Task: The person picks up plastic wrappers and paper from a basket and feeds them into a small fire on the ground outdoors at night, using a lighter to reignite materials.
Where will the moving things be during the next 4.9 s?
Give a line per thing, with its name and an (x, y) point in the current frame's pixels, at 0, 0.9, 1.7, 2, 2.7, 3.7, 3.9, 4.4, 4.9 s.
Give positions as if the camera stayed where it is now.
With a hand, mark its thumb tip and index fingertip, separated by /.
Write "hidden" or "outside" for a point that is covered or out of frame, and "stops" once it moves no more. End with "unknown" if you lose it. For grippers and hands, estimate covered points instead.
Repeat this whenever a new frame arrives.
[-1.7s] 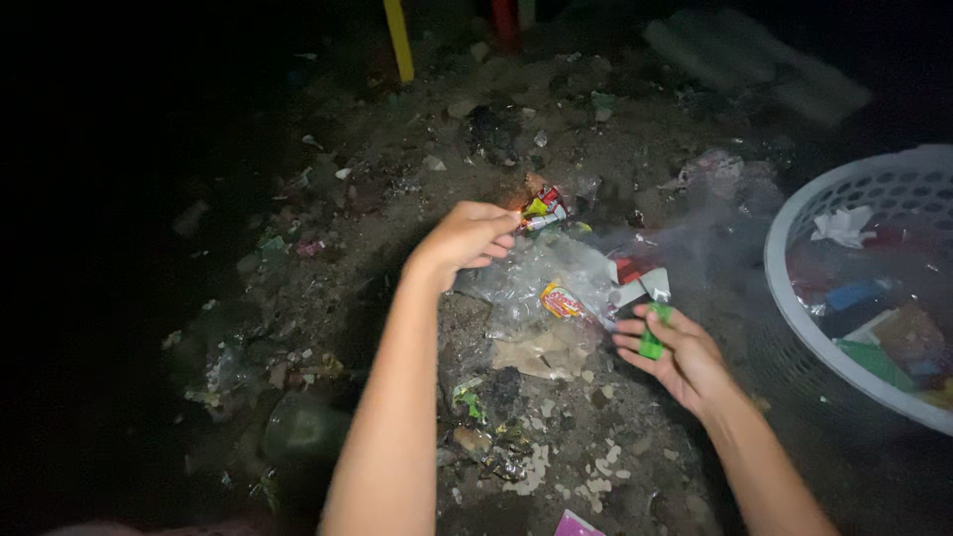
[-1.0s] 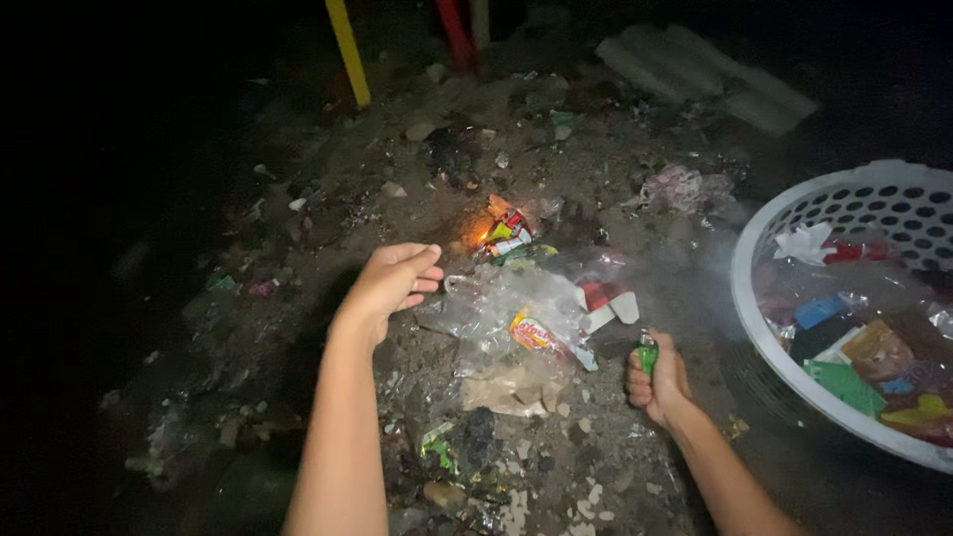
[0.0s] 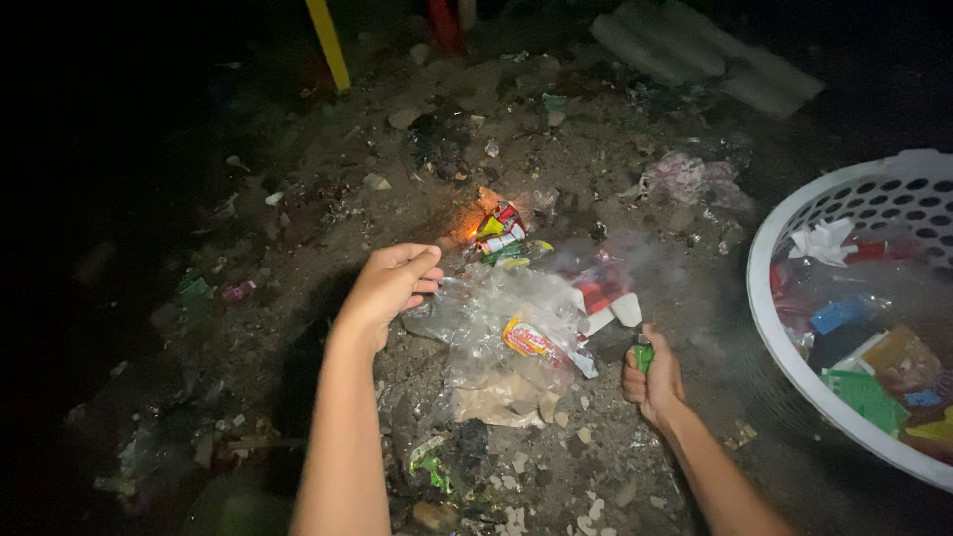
green lighter: (643, 356) (640, 354) (636, 352) (637, 351) (647, 353) (623, 158) (613, 134) (631, 242) (614, 287)
left hand: (434, 252)/(439, 257) (435, 248)/(441, 253) (432, 243)/(438, 248) (432, 240)/(438, 246) (429, 241)/(436, 245) (644, 196)/(658, 208) (653, 175)/(670, 184) (664, 311)/(667, 300) (646, 329)/(646, 340)
right hand: (650, 327)/(639, 363) (650, 335)/(634, 361) (649, 333)/(629, 362) (655, 334)/(629, 364) (661, 335)/(640, 365) (634, 140)/(632, 117) (859, 136)/(847, 164) (850, 330)/(807, 318) (829, 331)/(820, 333)

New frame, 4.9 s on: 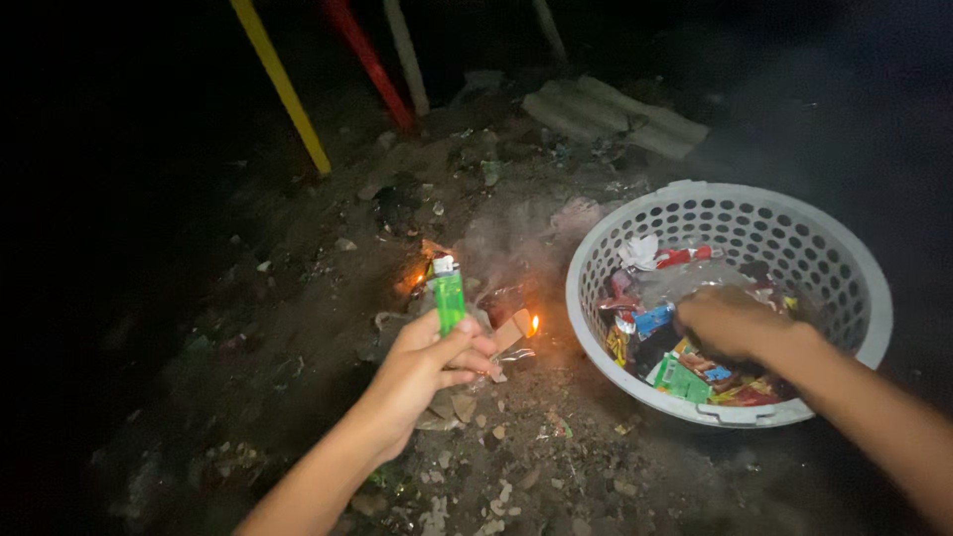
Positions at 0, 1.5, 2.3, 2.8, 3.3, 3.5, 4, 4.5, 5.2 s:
green lighter: (450, 296) (299, 328) (308, 326) (307, 326) (306, 325) (306, 326) (303, 324) stops
green and brown snack wrappers: (685, 372) (560, 369) (557, 355) (559, 351) (561, 349) stops
left hand: (469, 323)/(482, 334) (320, 339)/(340, 336) (331, 337)/(350, 336) (327, 336)/(350, 335) (329, 336)/(348, 336) (326, 337)/(349, 336) stops
right hand: (690, 328)/(688, 331) (584, 375)/(591, 372) (578, 357)/(585, 361) (581, 354)/(585, 359) (581, 353)/(586, 358) (579, 352)/(585, 358) (581, 351)/(587, 357) stops

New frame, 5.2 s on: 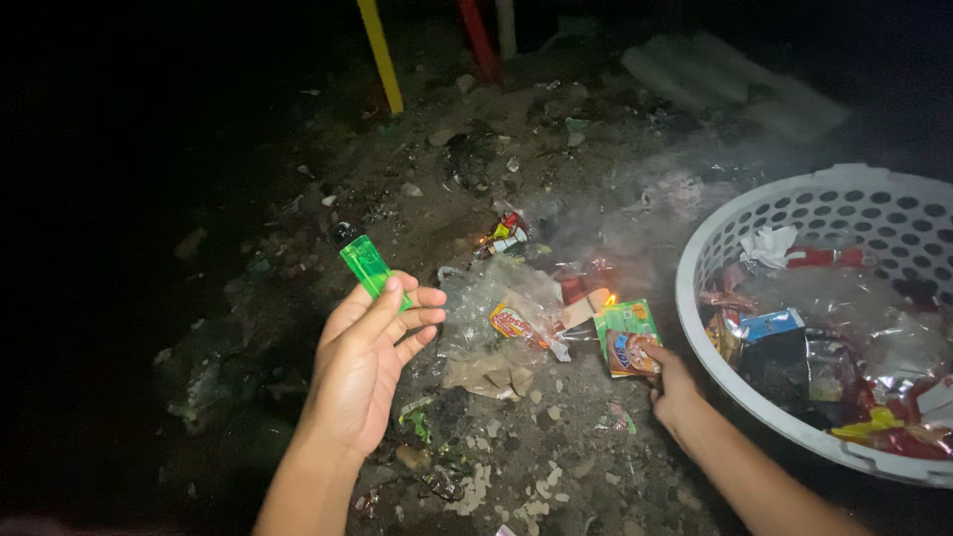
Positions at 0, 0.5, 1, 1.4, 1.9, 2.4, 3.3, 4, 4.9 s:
green lighter: (368, 266) (366, 267) (366, 267) (368, 266) (369, 264) (203, 39) outside outside (486, 179)
green and brown snack wrappers: (628, 339) (639, 340) (641, 337) (642, 335) (641, 332) (647, 352) (699, 357) (688, 339) (674, 339)
left hand: (391, 283)/(413, 285) (390, 281)/(410, 284) (389, 283)/(409, 284) (389, 282)/(411, 284) (390, 280)/(412, 282) (273, 86)/(314, 79) outside outside (498, 207)/(509, 207)
right hand: (646, 348)/(650, 355) (656, 350)/(656, 355) (659, 350)/(658, 351) (662, 350)/(664, 349) (662, 348)/(660, 346) (671, 362)/(673, 364) (712, 365)/(703, 359) (693, 362)/(691, 367) (682, 354)/(684, 356)

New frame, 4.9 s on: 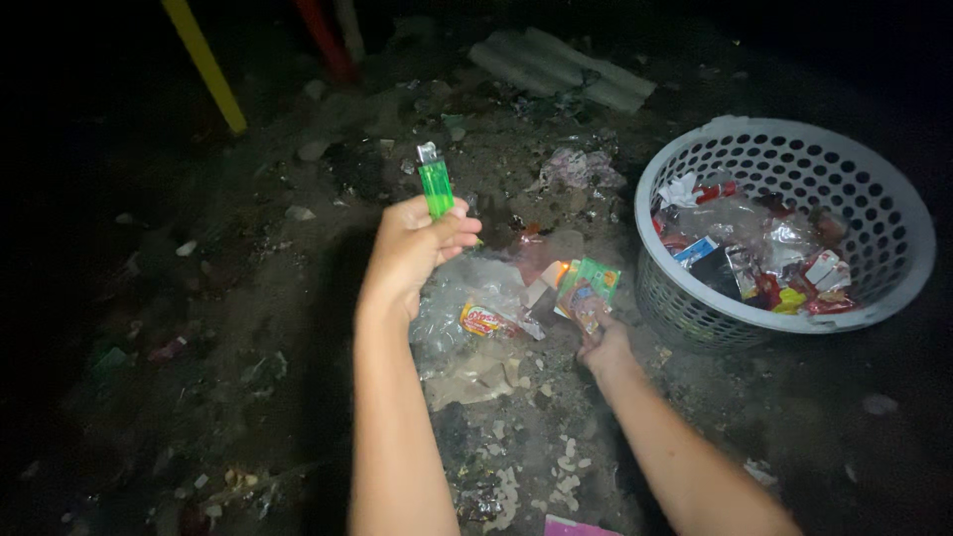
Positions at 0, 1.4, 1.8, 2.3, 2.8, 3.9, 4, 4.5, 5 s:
green lighter: (436, 185) (429, 179) (429, 179) (428, 180) (425, 178) (410, 178) (408, 179) (378, 196) (378, 202)
green and brown snack wrappers: (587, 295) (587, 296) (588, 299) (591, 296) (591, 299) (567, 307) (550, 298) (465, 290) (469, 286)
left hand: (458, 210)/(465, 208) (457, 205)/(462, 201) (456, 200)/(462, 200) (454, 202)/(461, 202) (454, 200)/(461, 199) (440, 201)/(446, 198) (438, 201)/(444, 200) (407, 208)/(417, 210) (405, 216)/(414, 219)
right hand: (598, 305)/(598, 306) (593, 307)/(591, 315) (599, 313)/(599, 315) (600, 314)/(597, 321) (602, 316)/(599, 319) (593, 316)/(588, 316) (575, 304)/(574, 308) (490, 283)/(491, 283) (489, 290)/(504, 270)

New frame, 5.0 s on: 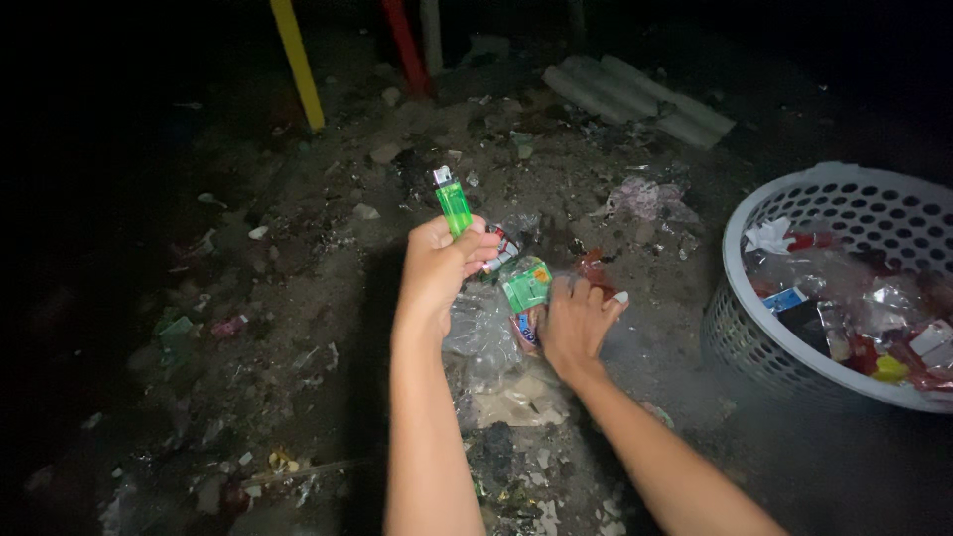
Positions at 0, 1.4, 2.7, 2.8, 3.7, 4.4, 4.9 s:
green lighter: (454, 205) (460, 205) (459, 210) (456, 212) (480, 215) (663, 173) (611, 227)
green and brown snack wrappers: (526, 301) (534, 335) (529, 306) (512, 299) (558, 330) stops
white perforated basket: (843, 289) (843, 289) (843, 289) (843, 289) (843, 289) (843, 289) (747, 245)
left hand: (479, 222)/(486, 226) (488, 223)/(494, 230) (486, 228)/(493, 234) (484, 229)/(491, 234) (506, 234)/(510, 238) (687, 191)/(685, 191) (651, 232)/(636, 226)
right hand: (540, 307)/(559, 290) (535, 365)/(531, 359) (540, 314)/(540, 314) (534, 295)/(538, 299) (528, 484)/(524, 472) (920, 263)/outside (797, 238)/(789, 206)

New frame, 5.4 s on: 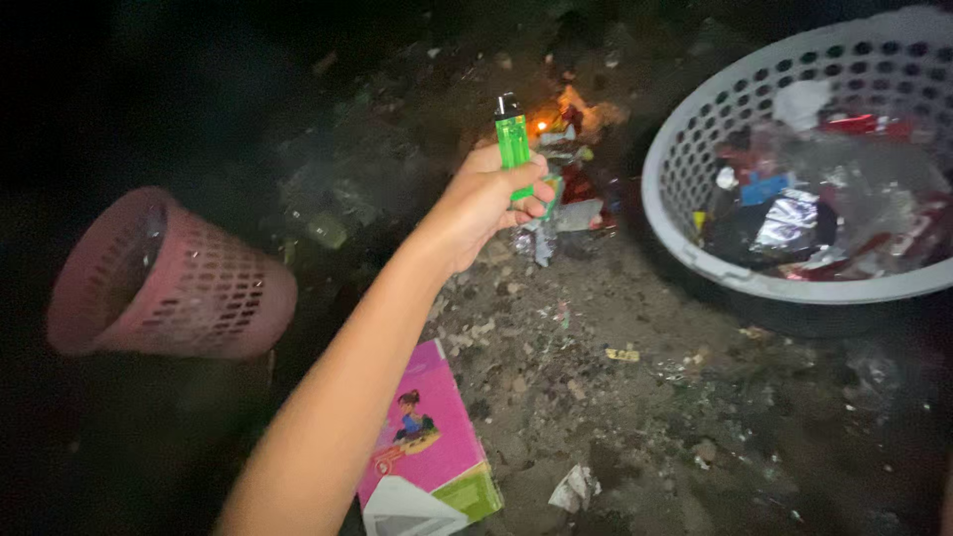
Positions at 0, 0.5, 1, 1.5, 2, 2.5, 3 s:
green lighter: (514, 144) (333, 169) (314, 186) (372, 180) (536, 282) (533, 300) (535, 303)
pink book: (424, 442) (424, 442) (401, 397) (406, 358) (608, 382) (603, 362) (610, 368)
left hand: (541, 166)/(545, 170) (359, 171)/(370, 184) (337, 187)/(349, 200) (397, 190)/(400, 207) (548, 295)/(543, 309) (548, 305)/(550, 323) (555, 325)/(540, 325)
right hand: (852, 223)/(867, 196) (456, 491)/(443, 429) (477, 435)/(466, 409) (474, 402)/(481, 380) (669, 414)/(675, 399) (551, 411)/(561, 356) (594, 385)/(594, 336)

